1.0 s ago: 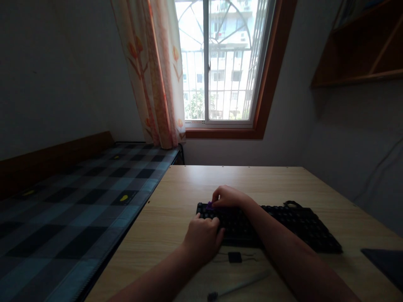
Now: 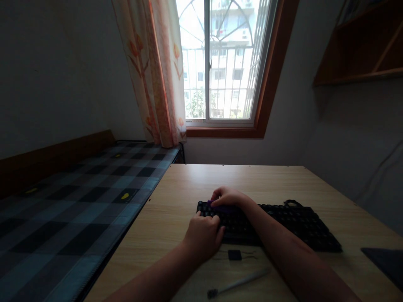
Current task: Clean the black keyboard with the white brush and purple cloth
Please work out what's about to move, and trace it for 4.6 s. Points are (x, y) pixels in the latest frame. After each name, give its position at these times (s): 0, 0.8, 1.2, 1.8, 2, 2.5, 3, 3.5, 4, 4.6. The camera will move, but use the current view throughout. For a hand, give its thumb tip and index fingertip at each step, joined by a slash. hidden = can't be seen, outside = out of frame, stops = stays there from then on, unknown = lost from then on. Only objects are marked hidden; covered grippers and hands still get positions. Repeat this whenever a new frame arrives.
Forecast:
purple cloth: (213, 205) (218, 205) (213, 202) (207, 205) (206, 207) (224, 193) (230, 172) (220, 193) (218, 199) (219, 200)
left hand: (223, 227)/(218, 230) (223, 227)/(218, 230) (223, 227)/(218, 231) (222, 228)/(217, 230) (222, 228)/(217, 230) (222, 228)/(217, 232) (222, 226)/(217, 230) (206, 199)/(204, 201) (210, 210)/(210, 203) (212, 210)/(211, 204)
right hand: (212, 207)/(212, 203) (212, 203)/(212, 202) (210, 200)/(209, 198) (208, 205)/(204, 203) (207, 204)/(204, 201) (215, 187)/(213, 181) (227, 175)/(224, 170) (220, 194)/(220, 192) (218, 200)/(222, 206) (218, 200)/(220, 205)

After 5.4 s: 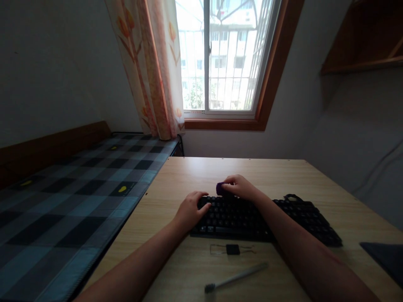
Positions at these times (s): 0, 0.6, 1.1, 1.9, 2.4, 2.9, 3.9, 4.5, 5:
purple cloth: (222, 190) (210, 198) (210, 201) (212, 198) (216, 198) stops
right hand: (222, 186)/(223, 192) (212, 198)/(209, 200) (211, 199)/(209, 202) (214, 195)/(212, 198) (221, 198)/(215, 199) (220, 202)/(215, 203) (221, 199)/(216, 199) (216, 202)/(212, 203) (221, 200)/(219, 201)

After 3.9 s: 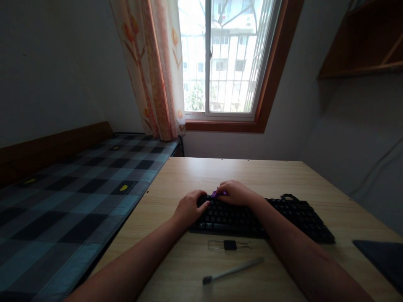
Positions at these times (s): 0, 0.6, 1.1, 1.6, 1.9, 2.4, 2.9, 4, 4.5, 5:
purple cloth: (217, 194) (213, 196) (214, 194) (219, 192) (228, 189) (237, 180) (239, 177) (232, 182) (229, 172) (216, 193)
right hand: (220, 198)/(215, 198) (215, 201)/(211, 202) (219, 198)/(217, 200) (224, 194)/(226, 197) (230, 183)/(229, 186) (238, 175)/(238, 178) (239, 171)/(242, 173) (231, 177)/(233, 180) (230, 171)/(230, 173) (217, 193)/(215, 197)

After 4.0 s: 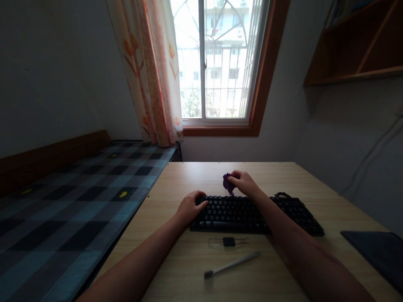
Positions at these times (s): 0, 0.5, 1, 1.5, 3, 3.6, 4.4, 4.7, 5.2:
purple cloth: (229, 183) (226, 174) (215, 194) (221, 186) (221, 192) (213, 195) (229, 183) (222, 196) (223, 198)
left hand: (206, 202)/(206, 197) (206, 202)/(206, 197) (206, 202)/(206, 197) (206, 202)/(206, 197) (207, 201)/(206, 197) (206, 202)/(205, 191) (208, 202)/(209, 198) (228, 221)/(222, 223) (230, 223)/(224, 225)
right hand: (228, 178)/(230, 181) (227, 173)/(226, 175) (215, 194)/(214, 198) (225, 178)/(223, 181) (222, 184)/(220, 187) (216, 189)/(213, 191) (230, 176)/(227, 176) (224, 190)/(220, 194) (225, 197)/(232, 201)

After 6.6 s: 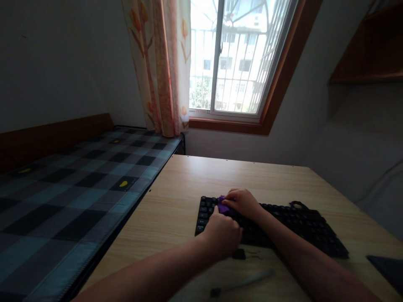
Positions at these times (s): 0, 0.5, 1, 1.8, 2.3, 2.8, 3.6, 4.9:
right hand: (223, 202)/(222, 203) (223, 202)/(219, 201) (220, 201)/(220, 202) (223, 200)/(218, 198) (223, 200)/(221, 201) (222, 199)/(217, 191) (220, 201)/(218, 203) (223, 200)/(223, 201)

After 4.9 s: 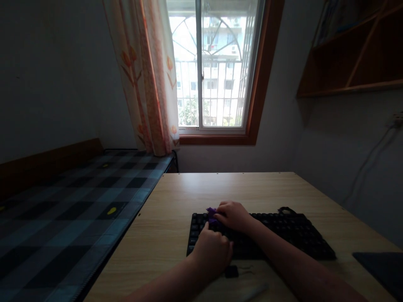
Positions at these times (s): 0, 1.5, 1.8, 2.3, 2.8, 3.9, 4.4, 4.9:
purple cloth: (212, 216) (216, 216) (216, 216) (214, 215) (217, 213) (224, 215) (220, 212) (220, 214)
right hand: (215, 216)/(216, 217) (221, 219)/(219, 223) (220, 219)/(217, 222) (218, 217)/(213, 217) (222, 216)/(220, 216) (225, 214)/(221, 215) (226, 214)/(219, 215) (221, 215)/(218, 216)

